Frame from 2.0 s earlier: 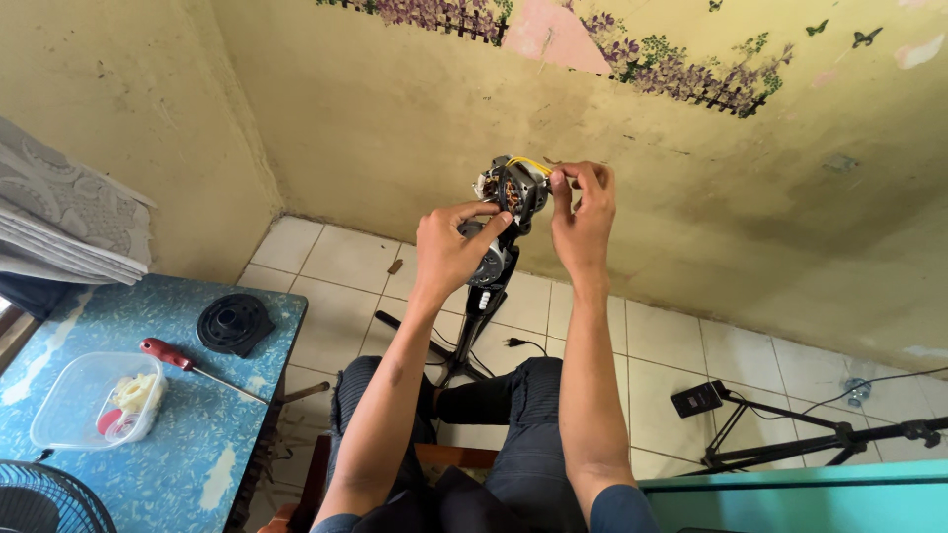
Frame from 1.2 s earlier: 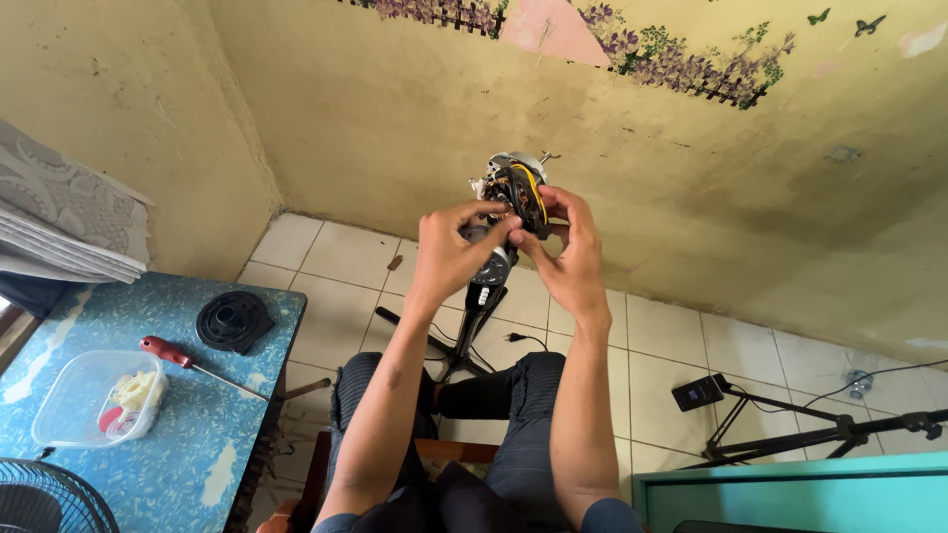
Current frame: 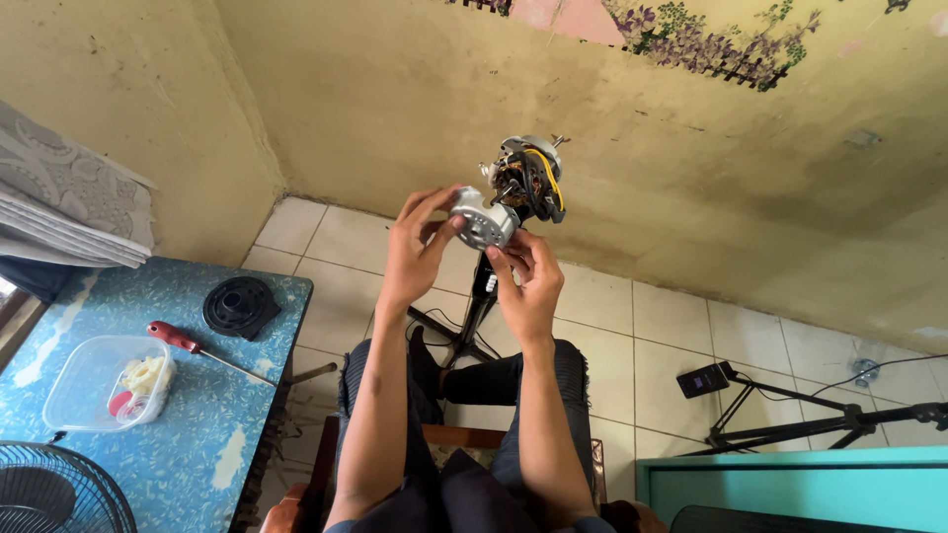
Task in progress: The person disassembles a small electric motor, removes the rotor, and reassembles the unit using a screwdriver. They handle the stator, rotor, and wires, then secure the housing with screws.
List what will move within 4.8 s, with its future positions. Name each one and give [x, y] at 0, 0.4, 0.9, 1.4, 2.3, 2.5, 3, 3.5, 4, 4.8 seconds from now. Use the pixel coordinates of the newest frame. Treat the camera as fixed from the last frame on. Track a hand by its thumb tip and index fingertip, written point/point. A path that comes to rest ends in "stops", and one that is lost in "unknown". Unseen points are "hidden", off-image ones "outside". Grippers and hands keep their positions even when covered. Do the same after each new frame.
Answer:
fan motor with yellow wires: [527, 176] [527, 176] [541, 172] [543, 169] [547, 166] [542, 163] [547, 169] [541, 165] [538, 165] [533, 162]
silver motor end cap: [483, 221] [499, 203] [532, 205] [542, 205] [561, 211] [569, 204] [553, 214] [538, 210] [529, 210] [526, 201]
left hand: [460, 219]/[461, 185] [473, 203]/[479, 167] [513, 215]/[509, 183] [526, 219]/[513, 187] [532, 185]/[513, 143] [518, 186]/[515, 145] [532, 202]/[509, 139] [510, 195]/[515, 139] [497, 203]/[511, 144] [498, 194]/[509, 142]
right hand: [491, 249]/[505, 234] [503, 233]/[531, 207] [543, 229]/[565, 201] [548, 220]/[573, 180] [581, 221]/[585, 199] [589, 213]/[591, 192] [575, 218]/[561, 198] [558, 220]/[566, 201] [549, 221]/[560, 199] [544, 215]/[548, 194]

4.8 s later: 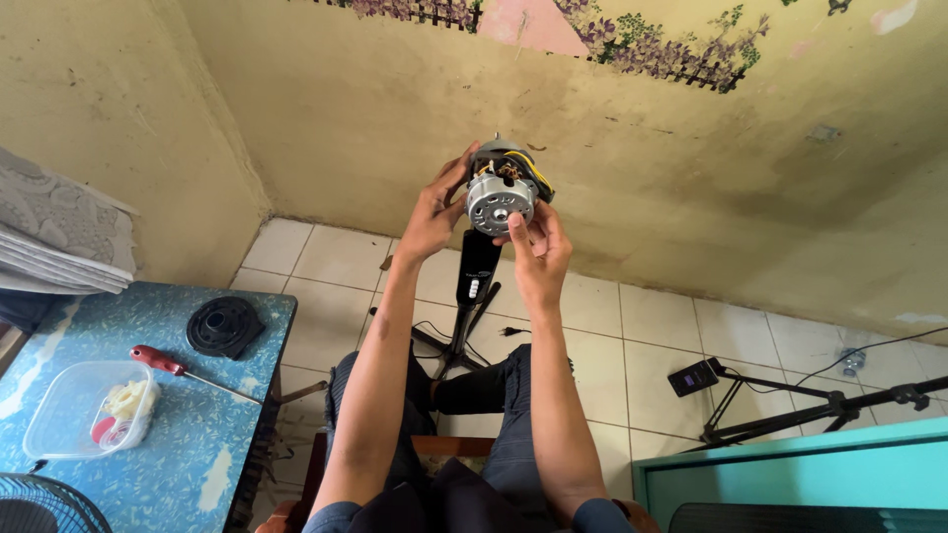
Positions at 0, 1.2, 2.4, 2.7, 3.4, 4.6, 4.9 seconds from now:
left hand: [473, 199]/[479, 148] [469, 183]/[483, 145] [491, 187]/[471, 168] [500, 190]/[482, 147] [499, 189]/[482, 149] [480, 187]/[481, 149] [489, 193]/[478, 151]
right hand: [516, 217]/[521, 197] [524, 203]/[525, 176] [523, 198]/[529, 183] [525, 197]/[527, 186] [518, 194]/[519, 189] [535, 180]/[530, 167] [514, 190]/[541, 149]

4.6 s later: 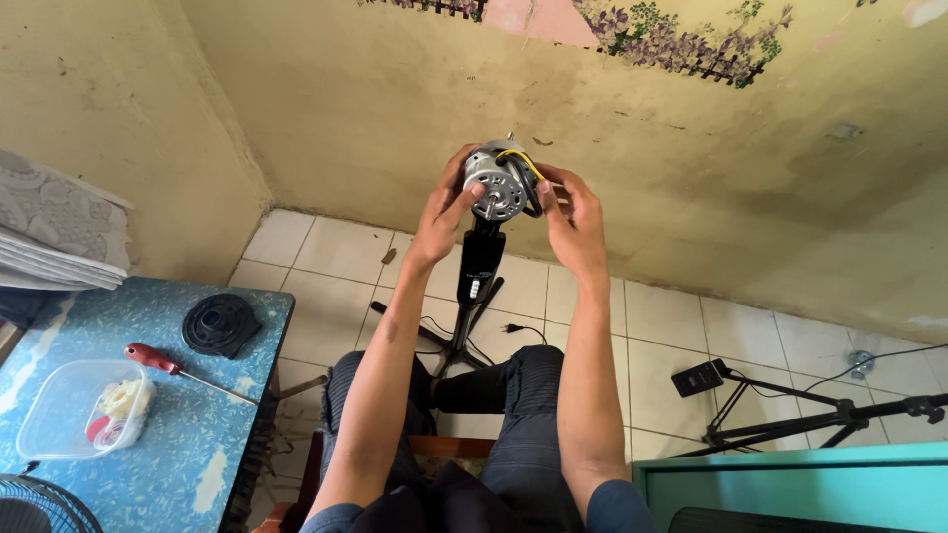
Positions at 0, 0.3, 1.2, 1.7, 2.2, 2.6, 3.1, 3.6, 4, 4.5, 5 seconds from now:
silver motor end cap: [493, 191] [496, 190] [498, 191] [499, 192] [500, 195] [502, 195] [503, 196] [499, 195] [506, 196] [513, 194] [520, 190]
left hand: [481, 186]/[482, 147] [490, 192]/[480, 149] [491, 192]/[481, 150] [493, 193]/[478, 152] [494, 201]/[483, 150] [484, 204]/[476, 152] [494, 219]/[482, 162] [489, 212]/[468, 159] [493, 216]/[464, 163] [487, 227]/[455, 170] [505, 230]/[468, 173]
right hand: [538, 179]/[533, 165] [516, 189]/[544, 147] [508, 193]/[544, 142] [515, 193]/[529, 161] [515, 201]/[530, 169] [518, 207]/[536, 168] [521, 212]/[539, 177] [513, 221]/[552, 178] [512, 222]/[556, 176] [531, 225]/[572, 185] [524, 229]/[563, 188]

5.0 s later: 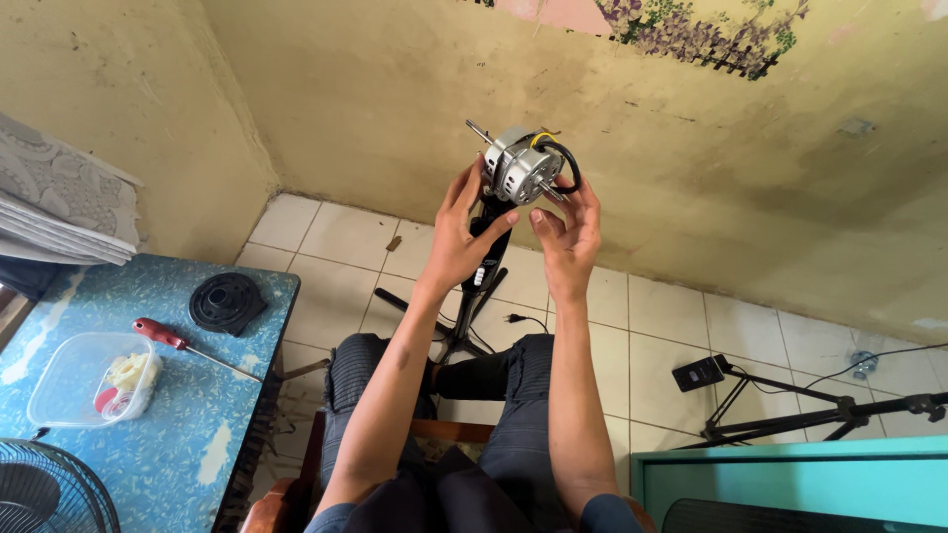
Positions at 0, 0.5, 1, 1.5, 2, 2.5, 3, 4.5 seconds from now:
fan motor with yellow wires: [517, 161] [526, 158] [519, 145] [517, 159] [506, 158] [503, 152] stops
silver motor end cap: [532, 175] [545, 161] [537, 136] [528, 171] [485, 164] [484, 149] stops
left hand: [514, 214]/[479, 155] [511, 212]/[483, 156] [514, 215]/[496, 162] [515, 204]/[482, 146] [477, 161]/[466, 131] [469, 171]/[483, 157] [458, 174]/[474, 149] [474, 181]/[472, 180]
right hand: [535, 215]/[576, 174] [536, 213]/[585, 169] [522, 202]/[565, 159] [491, 232]/[523, 193] [523, 227]/[555, 213] [471, 201]/[506, 183] [479, 207]/[509, 178] [498, 189]/[509, 186]

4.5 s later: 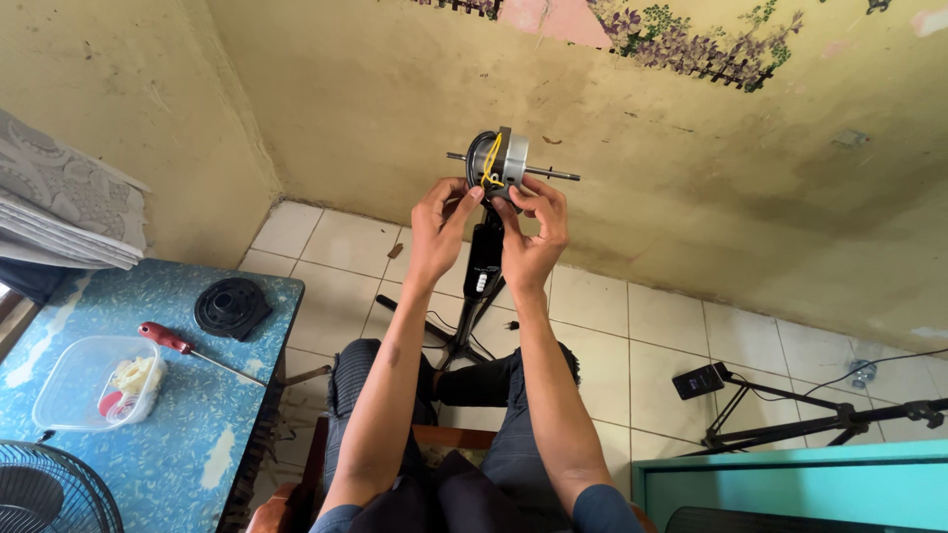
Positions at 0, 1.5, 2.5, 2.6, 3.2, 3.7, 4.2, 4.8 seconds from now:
fan motor with yellow wires: [501, 161] [520, 155] stops
red-handled screwdriver: [179, 345] [179, 345] [182, 338] [185, 336] [205, 333] [177, 340] [169, 343] [169, 355]
clear plastic container: [101, 383] [101, 383] [88, 384] [88, 383] [145, 378] [143, 390] stops
cream plastic gearbox part: [133, 375] [133, 375] [133, 375] [125, 377] [174, 376] [192, 374] [152, 376] [152, 379]
left hand: [476, 191]/[474, 190] [336, 240]/[339, 273] [172, 391]/[170, 396] [165, 389]/[171, 397] [190, 392]/[191, 407] [200, 385]/[195, 380] [164, 397]/[161, 383] [207, 386]/[199, 394]
right hand: [499, 199]/[510, 196] [360, 246]/[366, 230] [208, 340]/[196, 322] [203, 344]/[198, 324] [232, 337]/[226, 331] [207, 322]/[193, 339] [180, 361]/[185, 338] [194, 366]/[190, 346]

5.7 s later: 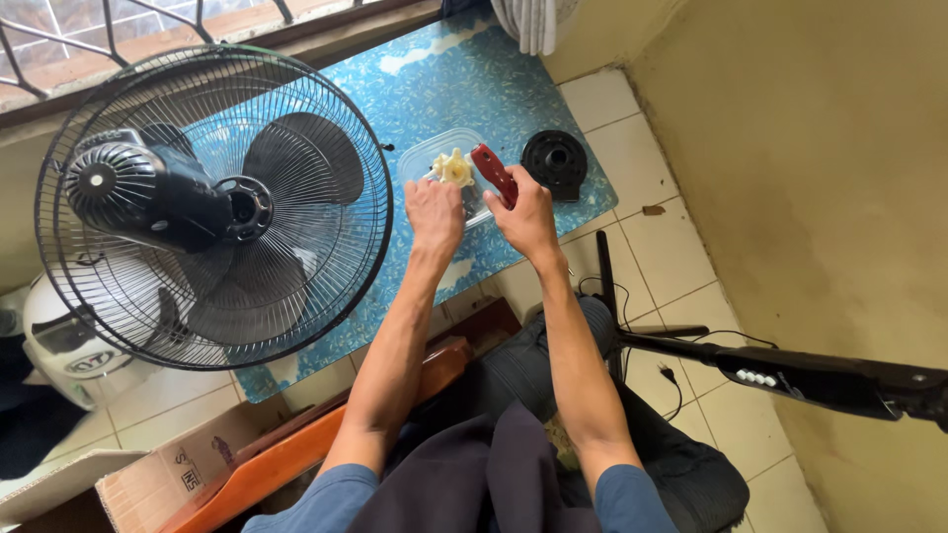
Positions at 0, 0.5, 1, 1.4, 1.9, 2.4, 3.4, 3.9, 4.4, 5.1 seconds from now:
red-handled screwdriver: [501, 182] [527, 200] [662, 242] [774, 333] [854, 416] [886, 449] [903, 449] [910, 453] [902, 461] outside
left hand: [452, 202]/[451, 206] [490, 212]/[488, 205] [621, 257]/[622, 239] [747, 342]/[759, 329] [841, 420]/[864, 413] [861, 439]/[884, 435] [878, 440]/[904, 436] [880, 441]/[904, 435] [878, 431]/[892, 427] outside
right hand: [485, 192]/[498, 178] [506, 202]/[518, 202] [638, 245]/[642, 240] [756, 325]/[753, 321] [830, 403]/[823, 396] [854, 429]/[859, 417] [873, 430]/[867, 418] [876, 436]/[881, 421] [870, 432]/[884, 429] outside

